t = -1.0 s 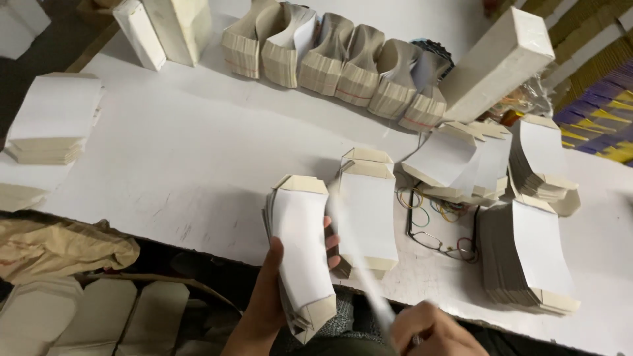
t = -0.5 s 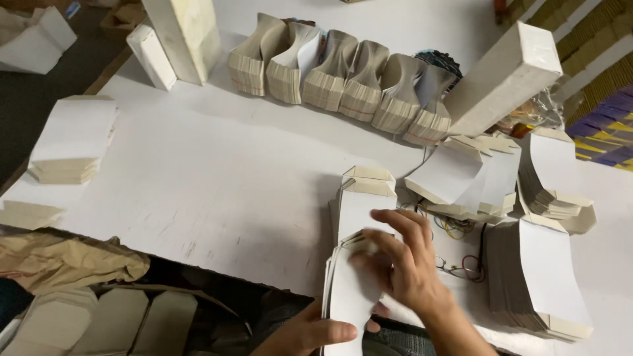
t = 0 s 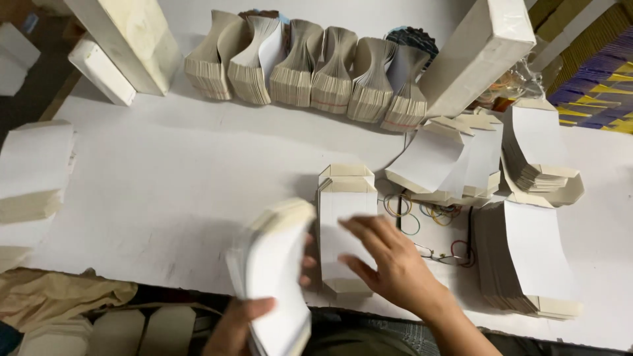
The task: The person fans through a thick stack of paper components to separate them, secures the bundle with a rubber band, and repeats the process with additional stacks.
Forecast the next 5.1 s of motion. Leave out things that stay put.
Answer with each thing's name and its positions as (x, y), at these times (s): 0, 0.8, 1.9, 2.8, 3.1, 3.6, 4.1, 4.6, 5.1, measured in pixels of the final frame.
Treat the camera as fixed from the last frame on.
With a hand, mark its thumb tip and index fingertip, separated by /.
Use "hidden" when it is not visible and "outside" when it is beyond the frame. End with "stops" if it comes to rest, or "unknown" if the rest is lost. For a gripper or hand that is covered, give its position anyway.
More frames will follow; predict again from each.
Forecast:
thick stack of white paper blanks: (273, 279) (307, 263) (321, 283) (272, 273) (261, 284) (246, 227) (268, 236) (246, 227) (243, 231)
left hand: (279, 300)/(292, 241) (289, 264)/(305, 245) (310, 304)/(343, 284) (221, 289)/(245, 267) (224, 269)/(230, 248) (219, 252)/(173, 229) (237, 247)/(226, 232) (231, 251)/(216, 241) (233, 248)/(212, 243)
right hand: (340, 258)/(341, 221) (318, 339)/(321, 320) (349, 233)/(324, 201) (264, 188)/(262, 195) (257, 228)/(267, 241) (278, 180)/(270, 184) (288, 177)/(285, 195) (280, 171)/(268, 196) (286, 166)/(259, 192)

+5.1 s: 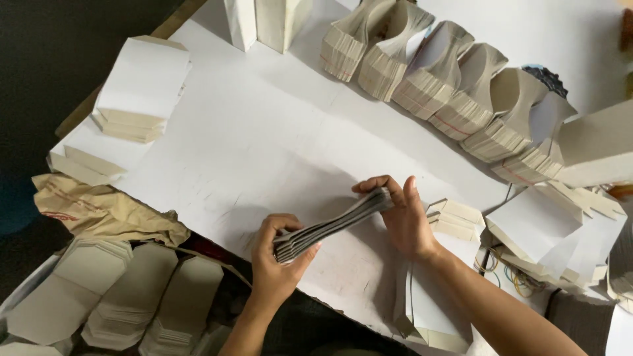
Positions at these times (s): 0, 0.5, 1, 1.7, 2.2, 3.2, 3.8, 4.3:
thick stack of white paper blanks: (332, 224) (345, 245) (329, 230) stops
thin stack of white paper blanks: hidden hidden hidden (460, 306) (462, 296) (438, 289) (395, 278) (450, 337)
left hand: (320, 241)/(301, 229) (323, 280)/(311, 233) (312, 243)/(304, 194) (429, 267)/(437, 232) (444, 291)/(458, 260) (443, 306)/(440, 245) (396, 284)/(411, 246) outside/(462, 297)
right hand: (418, 177)/(363, 189) (361, 220)/(370, 199) (421, 346)/(423, 316) outside outside outside/(447, 345) (441, 352)/(459, 355) (490, 290)/(540, 276)

